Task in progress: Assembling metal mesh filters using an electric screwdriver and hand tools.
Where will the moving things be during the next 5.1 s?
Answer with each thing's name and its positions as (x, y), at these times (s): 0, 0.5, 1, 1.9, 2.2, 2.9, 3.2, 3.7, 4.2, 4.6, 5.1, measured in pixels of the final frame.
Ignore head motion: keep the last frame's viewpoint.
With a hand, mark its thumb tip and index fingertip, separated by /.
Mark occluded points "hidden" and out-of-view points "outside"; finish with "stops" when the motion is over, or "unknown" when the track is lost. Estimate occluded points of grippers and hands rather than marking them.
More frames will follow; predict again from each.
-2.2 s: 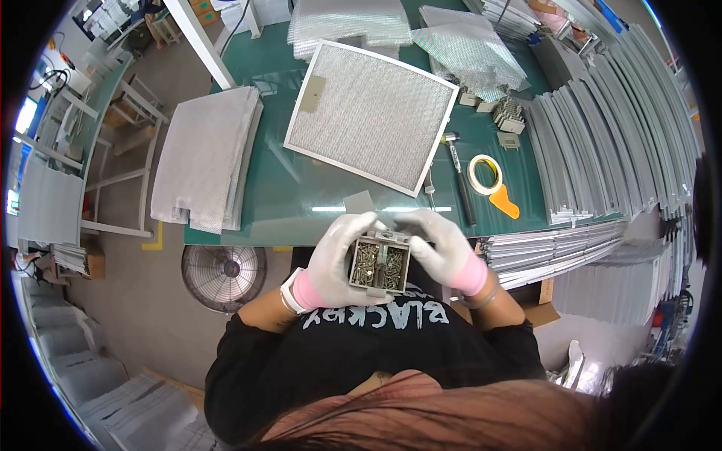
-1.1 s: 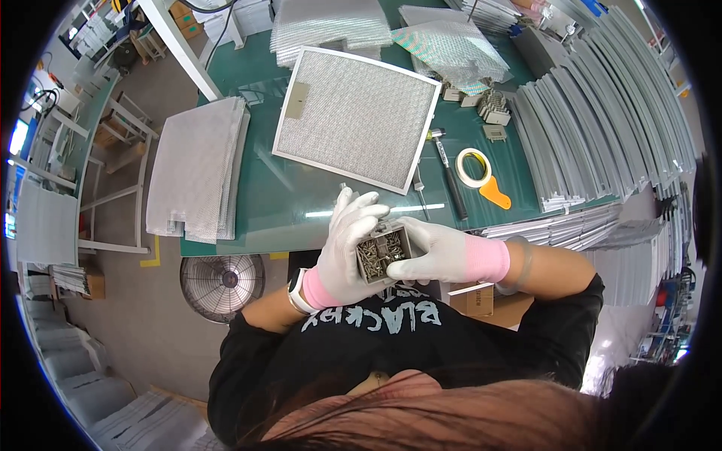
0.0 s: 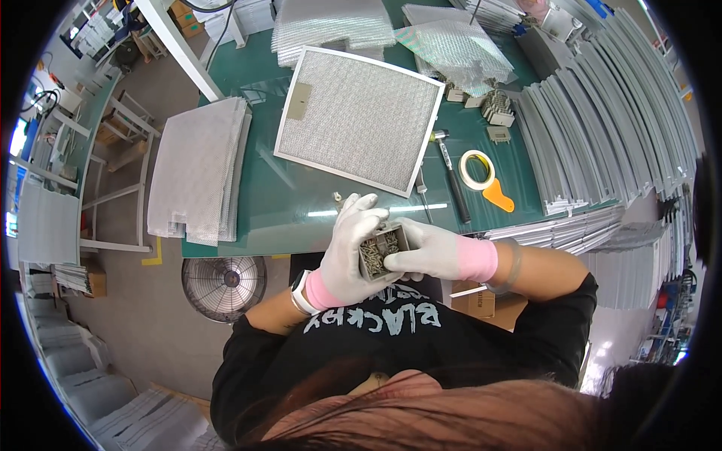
grey screw dispenser box: (384, 251) (378, 249) (375, 238) (295, 243) (300, 251) (373, 260) (375, 262) (378, 272) (382, 278) (383, 280) (387, 284)
grey-handled screwdriver: (421, 185) (421, 185) (421, 185) (421, 185) (422, 176) (450, 278) (445, 285) (429, 330) (449, 325) (453, 301) (446, 263)
left hand: (400, 268)/(380, 213) (399, 268)/(372, 208) (395, 260)/(363, 190) (320, 273)/(283, 206) (324, 277)/(292, 211) (383, 284)/(378, 223) (384, 289)/(381, 227) (385, 295)/(387, 240) (389, 299)/(393, 247) (391, 304)/(397, 253) (394, 306)/(402, 258)
right hand: (385, 262)/(380, 243) (385, 258)/(373, 236) (389, 240)/(382, 236) (420, 209)/(418, 203) (424, 188)/(430, 179) (427, 287)/(440, 281) (421, 294)/(431, 289) (408, 327)/(413, 317) (415, 326)/(432, 318) (416, 302)/(427, 295) (410, 273)/(416, 270)

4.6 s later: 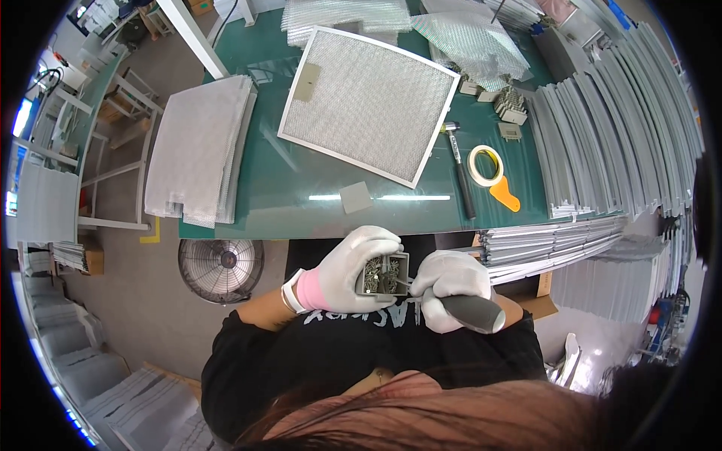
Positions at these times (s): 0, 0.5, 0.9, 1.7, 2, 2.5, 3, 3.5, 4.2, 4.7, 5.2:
grey screw dispenser box: (384, 274) (388, 278) (386, 285) (383, 276) (385, 277) (387, 292) (386, 291) (372, 296) (375, 279) (378, 274) (382, 273)
grey-handled screwdriver: (460, 308) (455, 266) (466, 256) (481, 292) (476, 288) (492, 302) (474, 282) (415, 297) (487, 319) (488, 291) (491, 282)
left hand: (391, 298)/(400, 246) (393, 301)/(405, 252) (392, 309)/(409, 260) (391, 302)/(399, 248) (392, 304)/(402, 250) (393, 314)/(405, 271) (394, 312)/(401, 275) (390, 314)/(404, 272) (386, 303)/(382, 247) (389, 300)/(390, 246) (395, 294)/(394, 258)
right hand: (417, 300)/(429, 295) (413, 269)/(419, 267) (434, 256)/(439, 250) (447, 288)/(467, 282) (443, 285)/(458, 287) (463, 322)/(474, 298) (434, 306)/(447, 288) (373, 322)/(386, 302) (443, 323)/(457, 306) (451, 282)/(463, 271) (457, 270)/(466, 263)

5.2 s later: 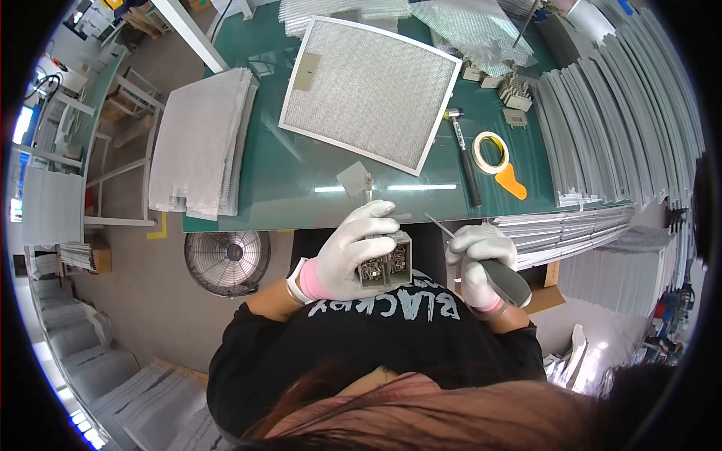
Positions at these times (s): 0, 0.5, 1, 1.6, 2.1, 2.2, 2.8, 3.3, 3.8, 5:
grey screw dispenser box: (385, 263) (380, 257) (381, 262) (383, 261) (380, 274) (381, 274) (377, 259) (357, 238) (292, 221) (339, 220)
grey square lid: (354, 178) (354, 178) (354, 178) (354, 178) (354, 178) (354, 178) (354, 178) (354, 178) (354, 178) (343, 222)
grey-handled screwdriver: (495, 272) (491, 266) (492, 267) (469, 254) (415, 221) (416, 215) (483, 202) (457, 197) (438, 173) (438, 173)
left hand: (398, 283)/(395, 247) (397, 278)/(387, 242) (394, 280)/(381, 253) (396, 274)/(393, 241) (402, 284)/(415, 246) (403, 283)/(414, 247) (389, 281)/(379, 228) (374, 265)/(354, 201) (316, 251)/(278, 190) (367, 236)/(315, 168)
right hand: (461, 259)/(470, 252) (460, 253)/(467, 245) (460, 254)/(468, 244) (414, 271)/(415, 267) (387, 254)/(386, 256) (389, 247)/(385, 253) (458, 212)/(439, 220) (449, 201)/(452, 181) (395, 180)/(383, 170) (356, 245)/(337, 205)

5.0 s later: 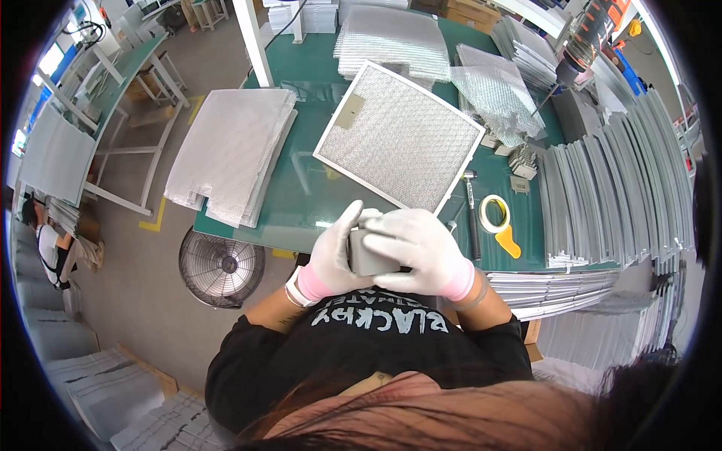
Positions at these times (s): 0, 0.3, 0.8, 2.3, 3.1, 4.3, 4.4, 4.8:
grey screw dispenser box: (370, 250) (375, 254) (384, 255) (387, 269) (382, 283) (381, 273) (379, 274) (371, 275)
grey square lid: (375, 253) (380, 257) (391, 256) (393, 269) (383, 288) (380, 279) (378, 279) (369, 281)
left hand: (386, 270)/(360, 200) (389, 274)/(365, 210) (393, 277)/(382, 230) (398, 287)/(387, 243) (378, 294)/(379, 279) (375, 303)/(377, 264) (372, 304)/(373, 255) (368, 288)/(370, 246)
right hand: (381, 274)/(376, 236) (386, 281)/(378, 253) (396, 272)/(398, 245) (405, 291)/(405, 263) (391, 305)/(397, 265) (388, 300)/(394, 266) (387, 302)/(392, 269) (378, 301)/(380, 280)

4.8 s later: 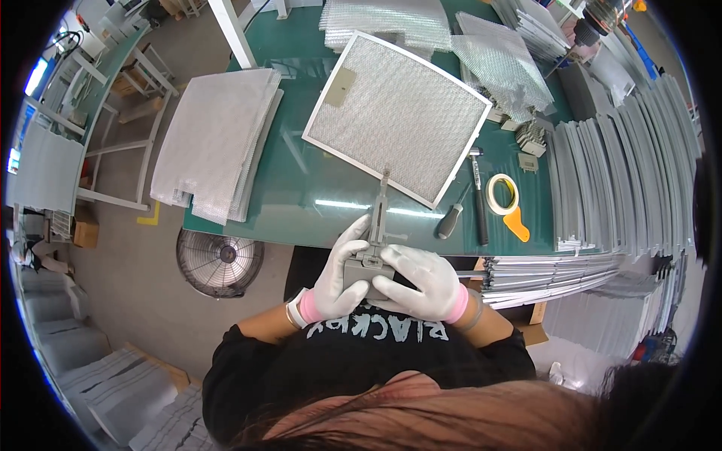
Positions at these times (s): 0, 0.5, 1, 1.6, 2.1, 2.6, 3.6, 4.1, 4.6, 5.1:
grey screw dispenser box: (369, 272) (369, 273) (371, 260) (386, 225) (355, 225) (323, 234) (330, 262) (340, 257) (303, 217) (305, 186)
grey square lid: (367, 280) (368, 281) (370, 266) (387, 215) (353, 216) (314, 235) (320, 261) (332, 256) (293, 216) (289, 166)
left hand: (366, 285)/(367, 241) (370, 286)/(369, 238) (374, 311)/(376, 252) (403, 257)/(388, 219) (365, 236)/(348, 205) (348, 264)/(308, 208) (345, 271)/(314, 218) (367, 285)/(329, 251) (338, 250)/(286, 191) (340, 211)/(277, 156)
right hand: (378, 299)/(379, 280) (379, 299)/(380, 279) (380, 289)/(388, 250) (394, 246)/(398, 207) (364, 265)/(376, 207) (360, 264)/(352, 203) (343, 297)/(342, 235) (355, 279)/(350, 242) (370, 242)/(353, 210) (367, 230)/(367, 227)

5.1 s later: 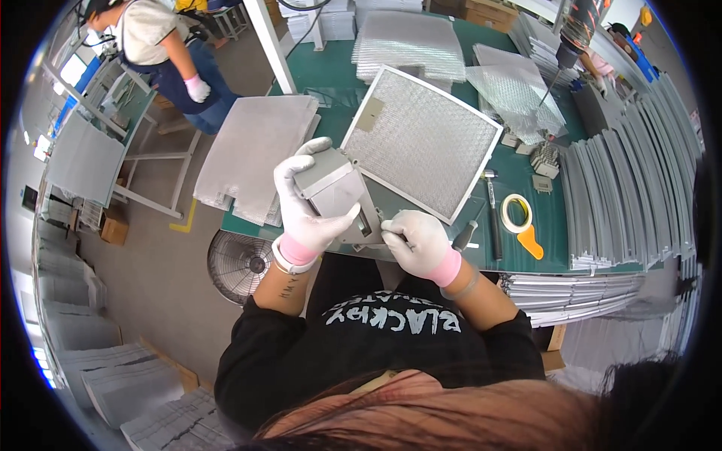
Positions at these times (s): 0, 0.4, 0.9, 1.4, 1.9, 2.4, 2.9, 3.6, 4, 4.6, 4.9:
grey screw dispenser box: (336, 189) (368, 147) (393, 119) (388, 135) (389, 198) (383, 216) (384, 215) (380, 206) (359, 195) (353, 190) (359, 176)
grey square lid: (324, 173) (359, 125) (389, 101) (382, 130) (382, 194) (377, 214) (380, 214) (380, 195) (355, 177) (347, 178) (354, 164)
left hand: (363, 210)/(315, 161) (390, 176)/(354, 113) (412, 139)/(385, 73) (407, 169)/(381, 99) (411, 237)/(386, 183) (397, 238)/(381, 183) (400, 231)/(375, 204) (390, 217)/(373, 183) (376, 216)/(343, 164) (376, 212)/(337, 163) (380, 199)/(339, 150)
right hand: (387, 231)/(387, 228) (404, 197)/(403, 192) (420, 162)/(419, 160) (427, 160)/(429, 149) (396, 230)/(416, 138) (401, 240)/(401, 165) (404, 232)/(393, 170) (403, 197)/(385, 165) (394, 212)/(391, 196) (394, 218)/(390, 212) unknown

